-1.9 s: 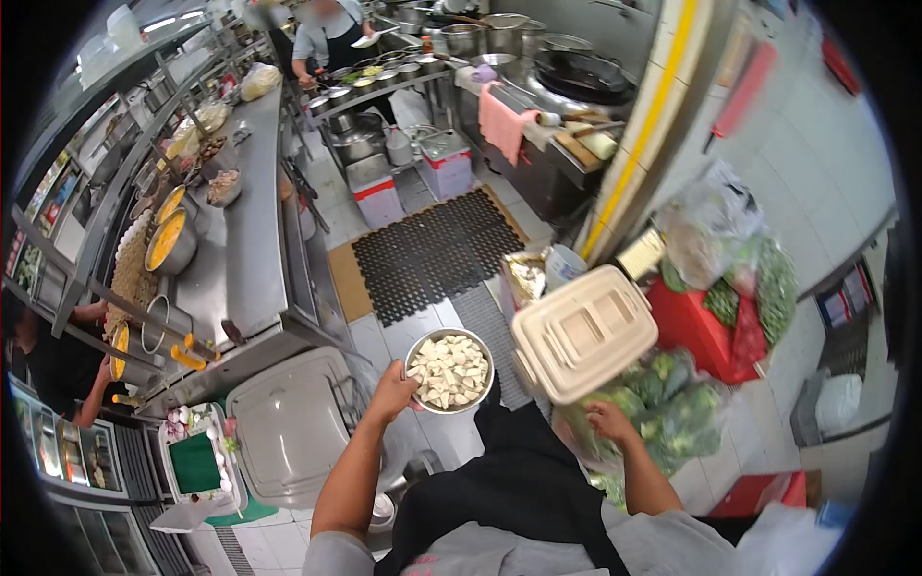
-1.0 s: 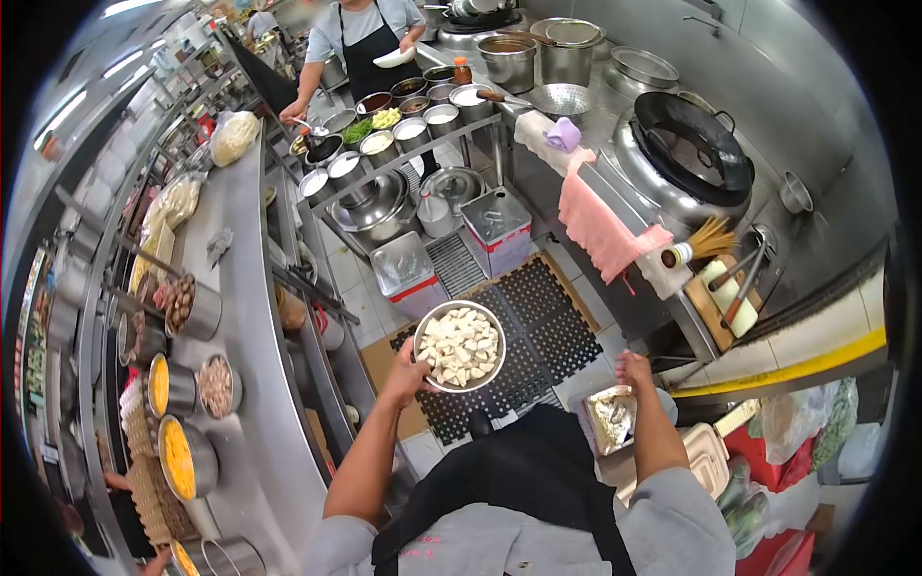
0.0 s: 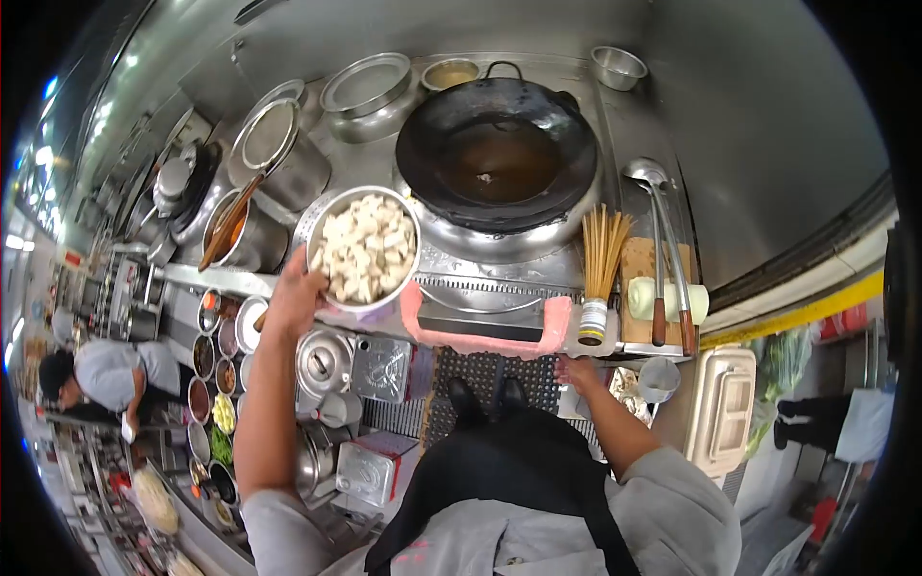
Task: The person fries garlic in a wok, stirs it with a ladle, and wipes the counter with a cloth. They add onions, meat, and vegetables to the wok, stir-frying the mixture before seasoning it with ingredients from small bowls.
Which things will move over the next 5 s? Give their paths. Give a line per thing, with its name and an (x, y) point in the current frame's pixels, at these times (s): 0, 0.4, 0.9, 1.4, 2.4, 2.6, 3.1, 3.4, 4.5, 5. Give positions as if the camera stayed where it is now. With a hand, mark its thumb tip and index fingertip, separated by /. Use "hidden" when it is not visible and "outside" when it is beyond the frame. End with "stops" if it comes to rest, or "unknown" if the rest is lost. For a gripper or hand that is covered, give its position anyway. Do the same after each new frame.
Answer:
steel mixing bowl: (363, 248) (429, 150) (453, 111) (368, 155) (335, 327) (339, 353) (340, 429) (321, 450) outside outside
long steel ladle with wooden handle: (670, 242) (670, 242) (670, 242) (670, 242) (664, 204) (585, 223) (546, 161) (525, 193) (552, 138) (553, 181)
chopped white food pieces: (364, 249) (427, 150) (487, 146) (489, 177) (489, 177) (489, 177) (487, 166) (469, 191) (489, 167) (489, 167)
left hand: (324, 280)/(330, 246) (396, 146)/(396, 128) (454, 101)/(468, 77) (336, 172)/(329, 151) (322, 374)/(305, 346) (331, 398)/(313, 373) (341, 466)/(324, 449) (325, 486)/(308, 469) outside outside
right hand: (561, 354)/(558, 360) (595, 424)/(591, 429) (602, 453)/(598, 453) (588, 431)/(588, 442) (685, 268)/(682, 238) (647, 283)/(628, 259) (568, 199)/(561, 190) (566, 240)/(555, 228) (566, 177)/(568, 178) (564, 216)/(559, 209)

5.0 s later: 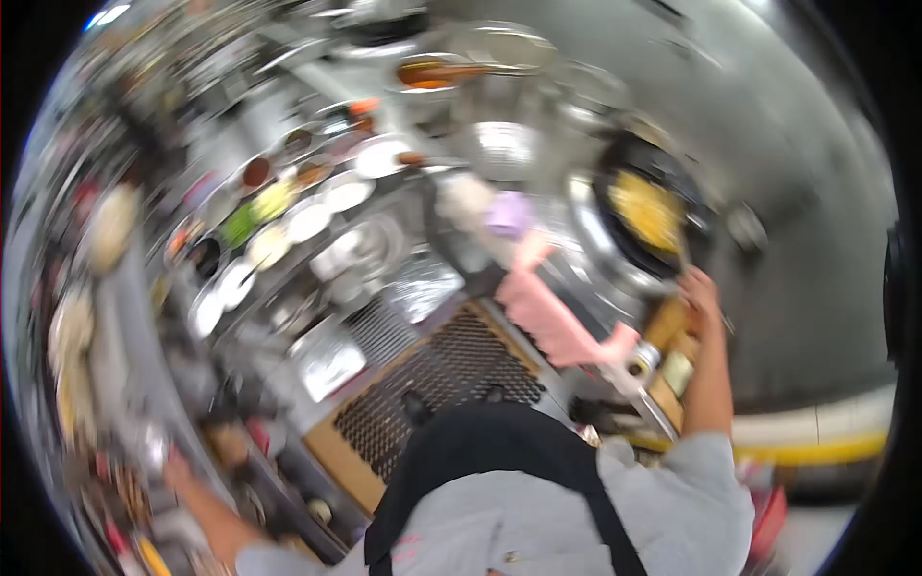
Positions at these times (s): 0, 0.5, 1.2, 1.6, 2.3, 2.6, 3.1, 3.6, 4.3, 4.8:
steel mixing bowl: (153, 446) (135, 414) stops
long steel ladle with wooden handle: (686, 252) (673, 238) (694, 268) (697, 256) (664, 233) (677, 242) (683, 243) (676, 236) (682, 230) (692, 244)
purple cloth: (507, 215) (507, 215) (507, 215) (507, 215) (509, 216) (514, 222) (451, 250) (425, 302) (430, 334) (439, 324)
left hand: (176, 448)/(168, 449) (188, 427)/(181, 422) (362, 395)/(360, 384) (440, 292)/(442, 277) (500, 209)/(487, 199) (520, 217)/(508, 199) (452, 229)/(465, 236) (427, 287)/(433, 289) (429, 321)/(434, 319) (441, 311)/(444, 310)
right hand: (686, 274)/(682, 269) (681, 275)/(675, 260) (703, 306)/(698, 284) (692, 293)/(695, 273) (671, 289)/(674, 269) (666, 278)/(676, 265) (675, 269)/(679, 266) (672, 273)/(674, 260) (673, 249)/(673, 251) (681, 279)/(684, 267)

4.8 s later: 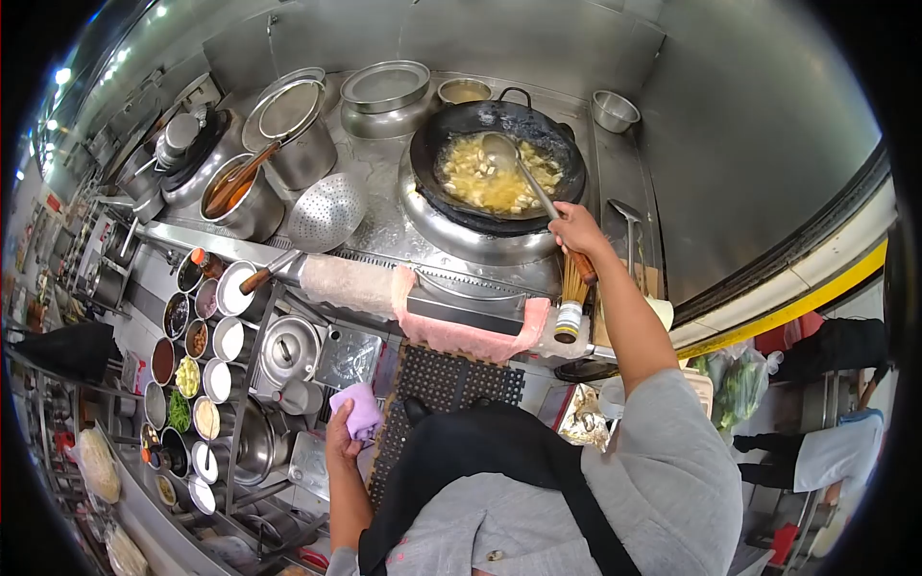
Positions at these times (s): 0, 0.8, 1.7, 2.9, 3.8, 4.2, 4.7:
long steel ladle with wooden handle: (539, 192) (549, 191) (552, 190) (638, 248) (635, 309) (648, 253) (651, 265)
purple cloth: (357, 410) (349, 397) (349, 388) (404, 389) (405, 401) (403, 335) (513, 386)
left hand: (348, 402)/(355, 395) (340, 389)/(349, 383) (341, 380)/(351, 374) (384, 374)/(399, 369) (403, 394)/(407, 376) (409, 335)/(412, 317) (512, 391)/(526, 377)
right hand: (554, 229)/(554, 210) (555, 219)/(558, 208) (563, 226)/(571, 206) (619, 282)/(623, 262) (415, 414)/(409, 391) (646, 281)/(648, 272) (577, 464)/(575, 464)

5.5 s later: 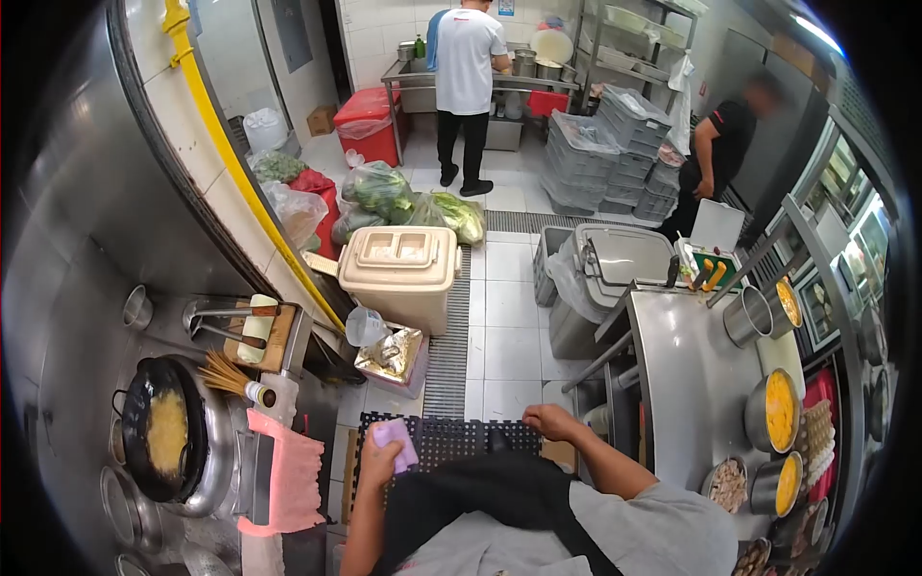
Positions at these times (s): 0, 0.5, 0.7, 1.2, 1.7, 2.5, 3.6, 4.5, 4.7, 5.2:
long steel ladle with wooden handle: (230, 311) (230, 311) (230, 311) (220, 311) (169, 347) (180, 409) (176, 405) (182, 407) (174, 407) (171, 402)
purple cloth: (393, 444) (318, 509) (276, 530) (199, 481) (190, 466) (225, 556) outside outside outside outside
left hand: (399, 443)/(392, 429) (318, 509)/(307, 498) (271, 526)/(265, 519) (178, 479)/(190, 475) (181, 462)/(184, 460) (216, 554)/(217, 551) unknown
right hand: (524, 422)/(526, 421) (436, 425)/(449, 424) (370, 405)/(375, 403) (242, 313)/(235, 304) (185, 347)/(182, 347) (183, 414)/(184, 413) (183, 420)/(179, 409) (188, 409)/(184, 408) (182, 409)/(176, 401) (178, 409)/(175, 400)

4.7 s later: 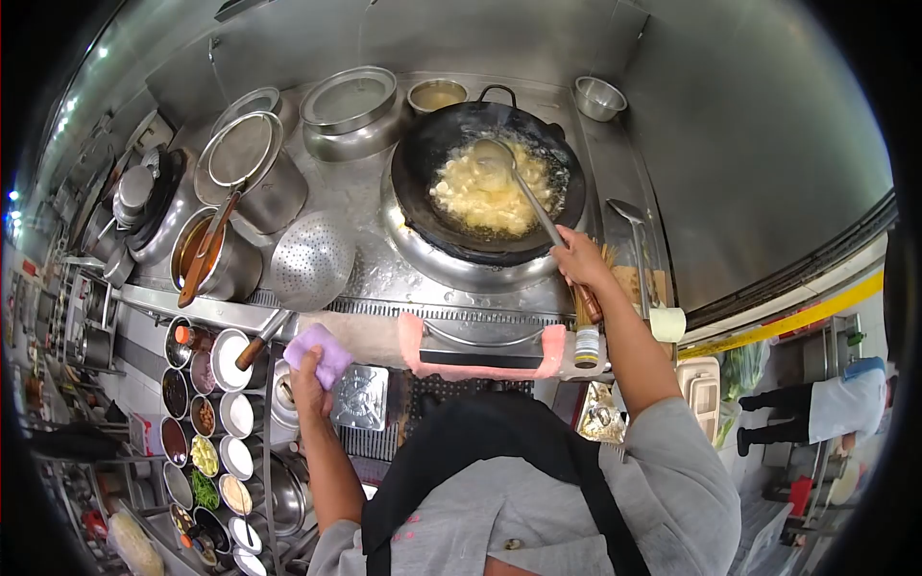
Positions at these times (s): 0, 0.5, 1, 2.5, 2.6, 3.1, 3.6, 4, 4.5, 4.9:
long steel ladle with wooden handle: (537, 209) (540, 200) (536, 238) (520, 207) (529, 208) (573, 247) (669, 241) (662, 274) stops
purple cloth: (320, 354) (332, 367) (333, 359) (345, 395) (350, 399) (384, 402) (399, 470) (404, 503) (390, 523) (365, 517)
left hand: (314, 351)/(310, 340) (327, 362)/(321, 350) (329, 354)/(323, 340) (342, 392)/(335, 372) (347, 397)/(340, 377) (381, 401)/(372, 384) (398, 462)/(393, 457) (401, 497)/(395, 490) (386, 518)/(378, 511) (367, 514)/(361, 506)
right hand: (557, 251)/(558, 228) (551, 237)/(554, 219) (561, 282)/(552, 259) (538, 249)/(535, 234) (556, 254)/(554, 233) (616, 297)/(608, 266) (670, 287)/(679, 264) (667, 310)/(674, 286) (425, 315)/(427, 329) (214, 249)/(233, 241)

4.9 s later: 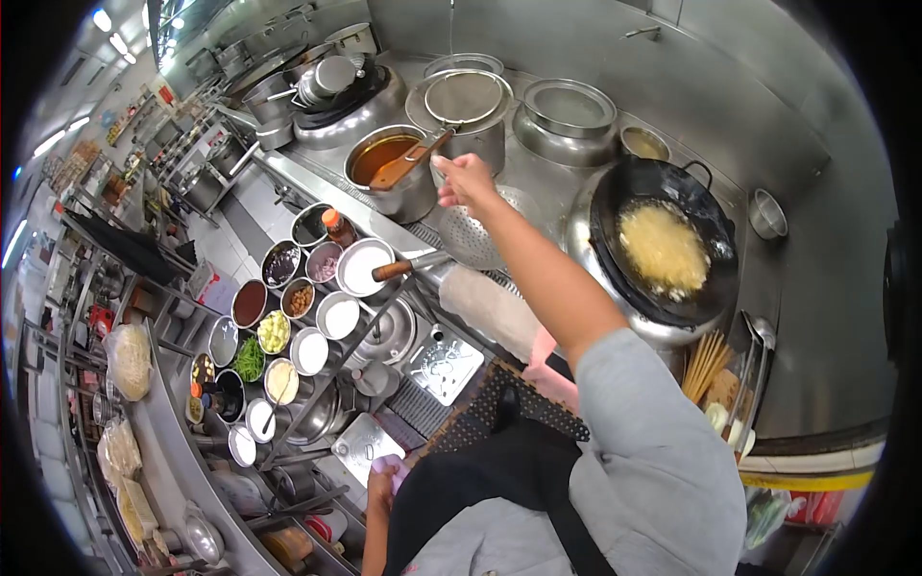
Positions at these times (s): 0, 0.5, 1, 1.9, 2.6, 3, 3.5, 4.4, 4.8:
long steel ladle with wooden handle: (758, 382) (758, 382) (758, 387) (711, 312) (713, 316) (697, 331) (694, 280) (761, 260) (742, 227)
purple cloth: (390, 471) (394, 433) (502, 362) (643, 307) (633, 303) (634, 304) (634, 303) (619, 305) (577, 282)
black wok: (664, 242) (664, 242) (664, 242) (665, 244) (664, 242) (665, 242) (663, 244) (664, 246) (642, 244)
chopped white food pieces: (663, 248) (663, 248) (663, 248) (657, 251) (660, 250) (673, 246) (663, 243) (665, 247) (637, 253)
left hand: (395, 468)/(393, 459) (400, 440)/(398, 431) (497, 353)/(502, 348) (647, 289)/(651, 298) (643, 288)/(644, 294) (642, 288)/(645, 294) (642, 288)/(646, 293) (623, 290)/(625, 288) (585, 268)/(588, 266)
right hand: (436, 160)/(450, 166) (480, 214)/(480, 203) (744, 425)/(753, 419) (707, 349)/(708, 333) (699, 372)/(711, 353) (709, 395)/(717, 363) (693, 323)/(699, 302) (760, 309)/(772, 286) (763, 259)/(756, 232)

